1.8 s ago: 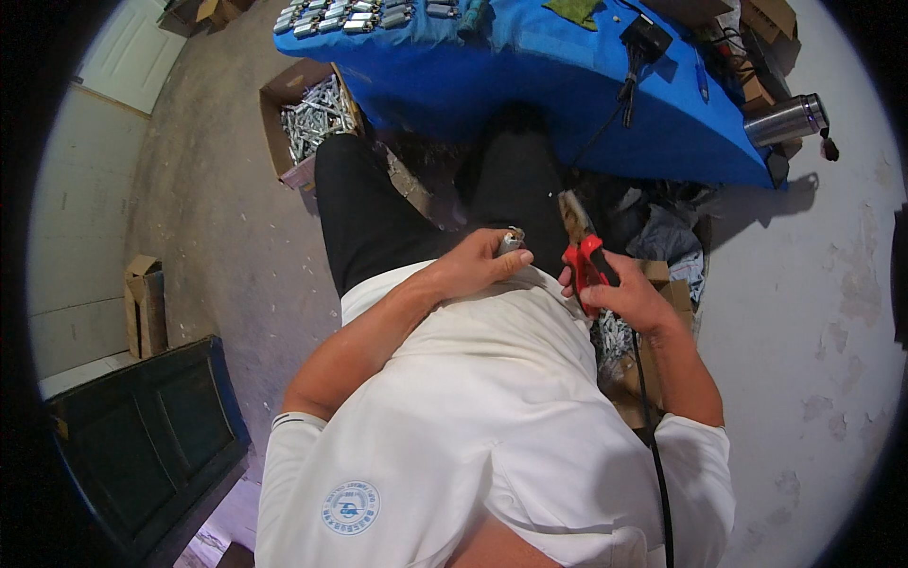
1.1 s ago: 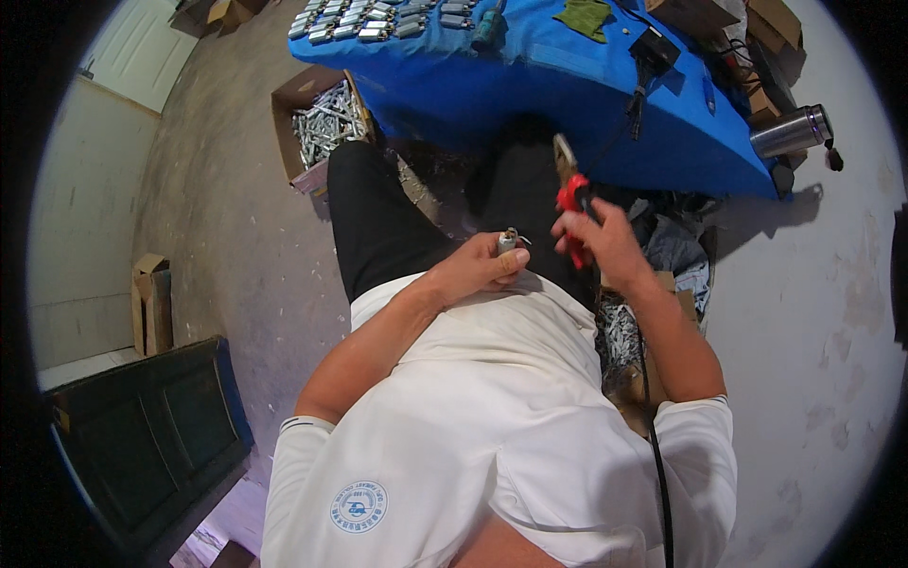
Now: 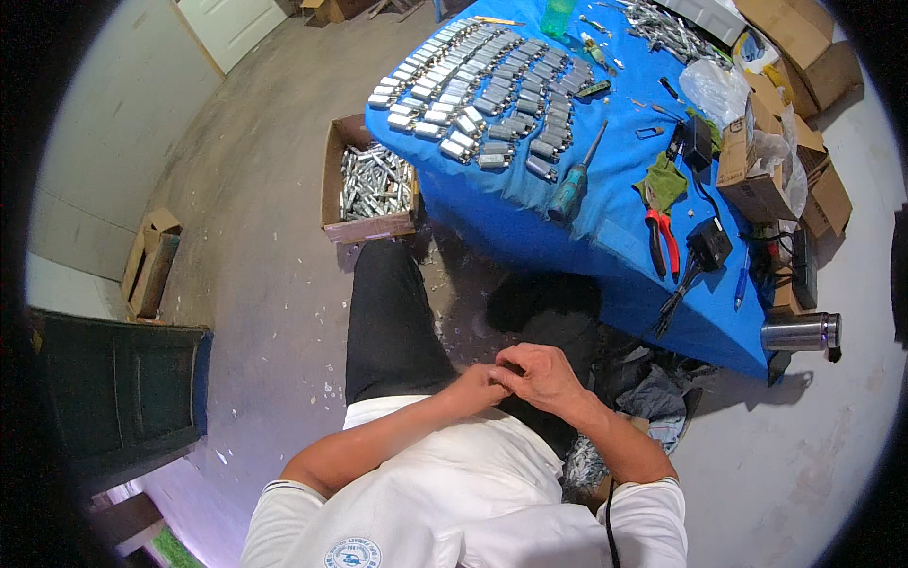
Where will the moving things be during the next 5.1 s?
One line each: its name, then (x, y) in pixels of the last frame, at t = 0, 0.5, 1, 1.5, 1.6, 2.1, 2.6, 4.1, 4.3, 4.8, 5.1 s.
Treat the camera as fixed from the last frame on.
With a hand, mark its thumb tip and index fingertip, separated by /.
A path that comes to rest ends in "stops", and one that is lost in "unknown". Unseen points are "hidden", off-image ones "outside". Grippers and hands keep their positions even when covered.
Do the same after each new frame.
small silver motor: hidden (544, 237) (522, 177) (522, 175) (527, 172) stops
teal-handled screwdriver: (575, 179) (575, 179) (575, 179) (575, 179) (575, 179) (579, 175) (616, 177) stops
small silver motor: hidden hidden hidden hidden hidden hidden hidden hidden (626, 41) (657, 152) (591, 323)
green circuit board with white tip: hidden hidden hidden hidden hidden hidden hidden (609, 32) (631, 45) (667, 134) (603, 302)
left hand: (516, 387)/(517, 391) (483, 342)/(477, 357) (475, 334)/(470, 349) (473, 332)/(468, 346) (464, 326)/(460, 340) (371, 268)/(375, 278) (405, 281)/(398, 283) (425, 304)/(423, 300) (432, 295)/(433, 292) (478, 313)/(480, 302) (516, 336)/(512, 347)
right hand: (498, 373)/(505, 362) (551, 256)/(561, 251) (534, 193)/(542, 188) (528, 189)/(537, 170) (530, 186)/(540, 170) (552, 201)/(569, 177) (605, 195)/(615, 179) (611, 34)/(614, 31) (630, 36)/(624, 37) (672, 145)/(657, 139) (605, 314)/(591, 305)

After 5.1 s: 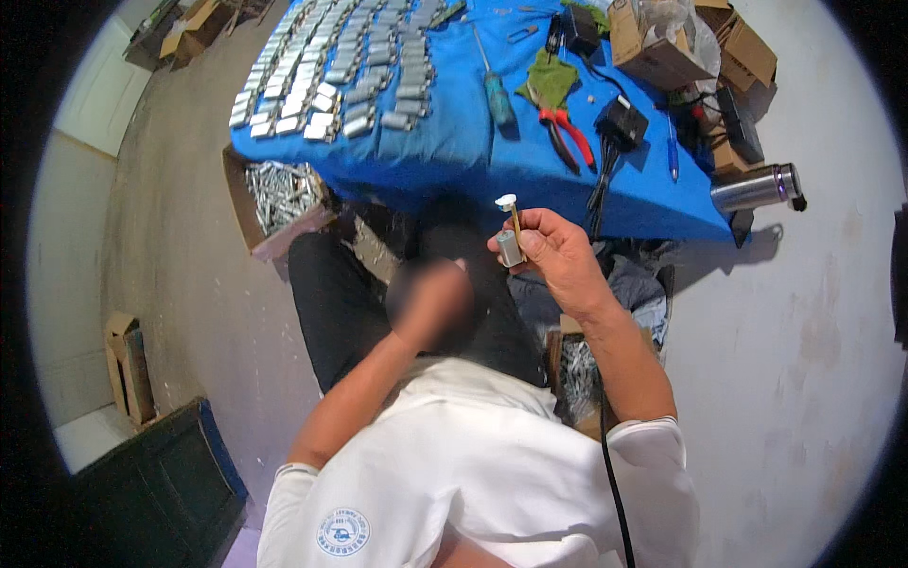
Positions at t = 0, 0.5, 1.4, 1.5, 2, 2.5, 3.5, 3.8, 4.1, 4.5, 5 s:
small silver motor: (509, 248) (501, 330) (490, 337) (489, 342) (486, 349) (491, 356) (490, 331) (487, 325) (493, 337) (499, 330) (498, 325)
green circuit board with white tip: (515, 223) (498, 306) (518, 315) (522, 326) (493, 378) (528, 348) (517, 335) (507, 330) (512, 345) (521, 332) (525, 327)
left hand: (454, 282)/(454, 294) (493, 309)/(484, 316) (489, 316)/(495, 339) (491, 316)/(495, 339) (489, 316)/(491, 343) (495, 329)/(494, 358) (482, 313)/(475, 345) (478, 311)/(475, 344) (483, 320)/(480, 356) (490, 319)/(483, 355) (487, 311)/(482, 349)
right hand: (520, 235)/(505, 230) (502, 326)/(497, 318) (517, 317)/(509, 318) (517, 330)/(512, 324) (504, 382)/(496, 379) (524, 358)/(533, 328) (521, 340)/(522, 332) (509, 339)/(505, 333) (520, 347)/(510, 348) (532, 335)/(517, 335) (518, 334)/(516, 330)

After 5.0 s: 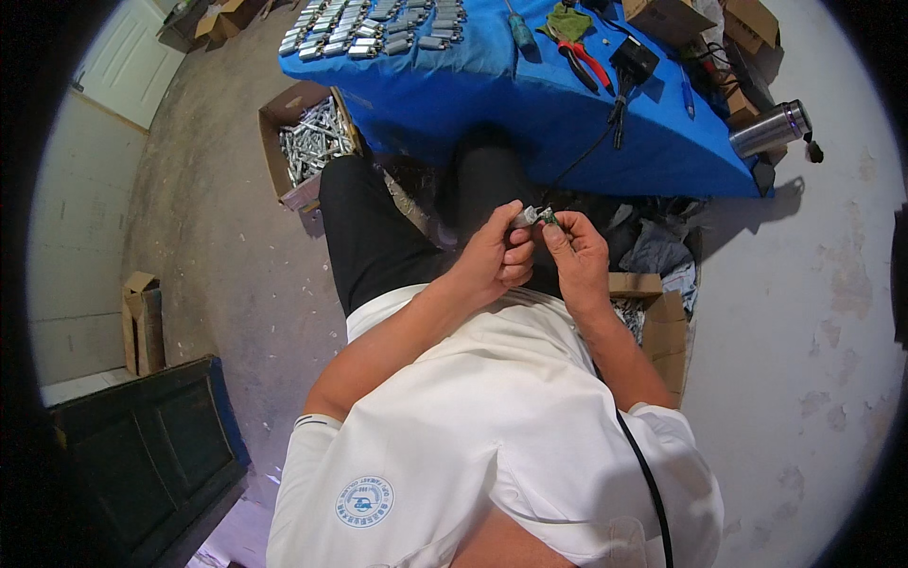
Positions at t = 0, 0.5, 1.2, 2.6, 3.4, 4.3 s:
small silver motor: (525, 217) (523, 221) (482, 207) (506, 236) (508, 231) (506, 225)
green circuit board with white tip: (553, 223) (562, 241) (656, 257) hidden hidden hidden
left hand: (514, 200)/(508, 241) (512, 203)/(505, 243) (473, 197)/(470, 232) (502, 212)/(493, 252) (504, 210)/(493, 247) (498, 209)/(490, 243)
right hand: (546, 229)/(544, 227) (543, 233)/(553, 222) (655, 258)/(658, 251) (523, 231)/(513, 234) (521, 233)/(516, 233) (536, 223)/(527, 237)

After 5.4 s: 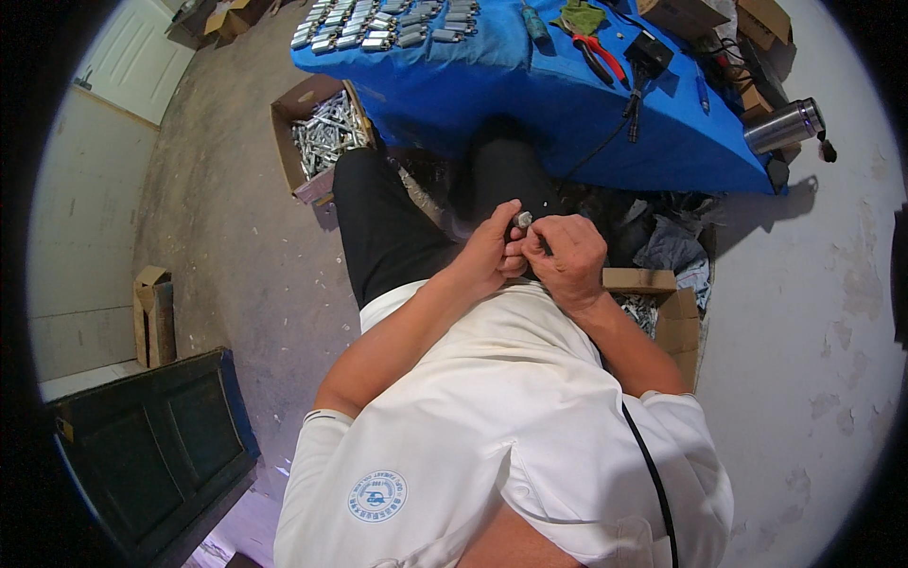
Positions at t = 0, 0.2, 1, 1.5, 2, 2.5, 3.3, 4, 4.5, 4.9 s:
small silver motor: (522, 220) (514, 220) (521, 223) (520, 228) (522, 226) (520, 226) (522, 229) (549, 224) (565, 214) (571, 152)
left hand: (517, 202)/(508, 236) (506, 201)/(503, 234) (518, 205)/(505, 240) (517, 210)/(506, 242) (520, 207)/(507, 240) (518, 207)/(506, 240) (513, 210)/(508, 240) (508, 201)/(507, 240) (514, 208)/(505, 240) (469, 215)/(463, 238)
right hand: (539, 234)/(539, 232) (529, 232)/(529, 227) (531, 226)/(528, 219) (523, 227)/(526, 224) (533, 227)/(525, 214) (529, 230)/(523, 217) (539, 233)/(527, 220) (561, 231)/(552, 213) (583, 218)/(565, 211) (585, 157)/(575, 147)

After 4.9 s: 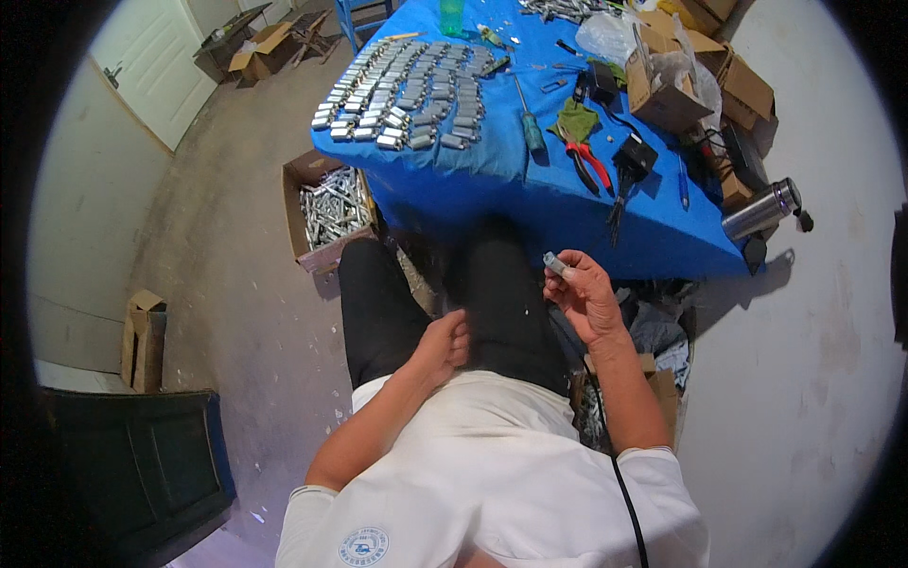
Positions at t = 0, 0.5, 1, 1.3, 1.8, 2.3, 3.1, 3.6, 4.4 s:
small silver motor: (555, 264) (536, 157) (517, 125) (485, 150) (457, 154) (468, 162) (461, 162) (456, 157) (447, 153)
left hand: (462, 311)/(455, 332) (342, 258)/(348, 261) (366, 259)/(367, 258) (372, 258)/(372, 258) (371, 261)/(370, 263) (373, 259)/(373, 260) (377, 266)/(372, 258) (377, 272)/(371, 258) (378, 260)/(375, 258)
right hand: (567, 269)/(559, 258) (543, 163)/(534, 162) (524, 133)/(518, 131) (492, 160)/(491, 151) (467, 168)/(464, 150) (470, 179)/(468, 160) (476, 171)/(472, 154) (465, 171)/(469, 158) (463, 167)/(468, 154)

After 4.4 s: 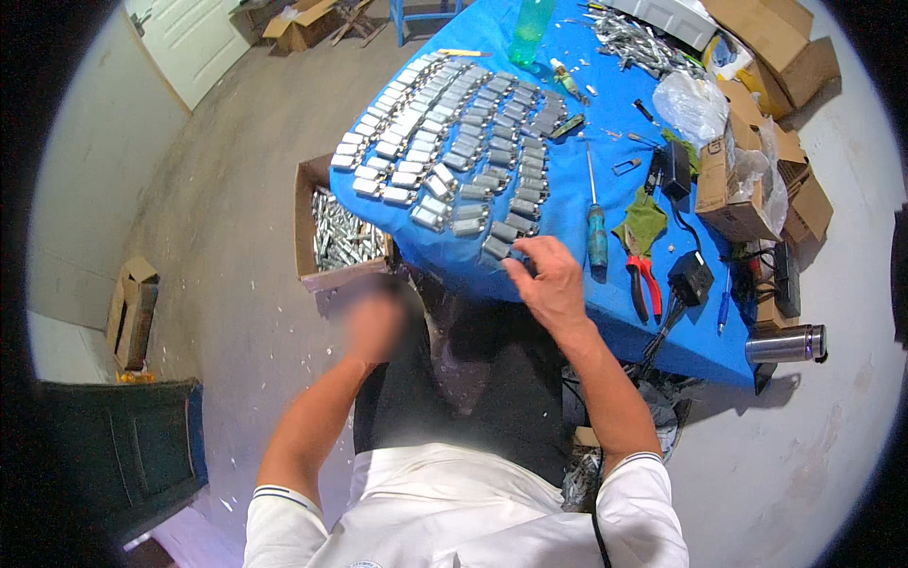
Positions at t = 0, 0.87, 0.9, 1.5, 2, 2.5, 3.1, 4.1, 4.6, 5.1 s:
small silver motor: hidden hidden hidden hidden hidden hidden hidden (537, 419) (542, 436) (546, 453)
left hand: (390, 317)/(387, 313) (390, 306)/(383, 302) (389, 305)/(381, 303) (373, 319)/(368, 323) (375, 323)/(372, 325) (388, 329)/(384, 331) (402, 311)/(397, 310) (522, 387)/(531, 416) (532, 436)/(525, 453) (541, 456)/(533, 467)
right hand: (510, 264)/(519, 248) (621, 195)/(621, 191) (626, 182)/(625, 176) (609, 77)/(611, 65) (607, 68)/(614, 56) (606, 63)/(605, 45) (601, 78)/(605, 82) (551, 401)/(542, 414) (560, 432)/(550, 423) (572, 451)/(559, 444)

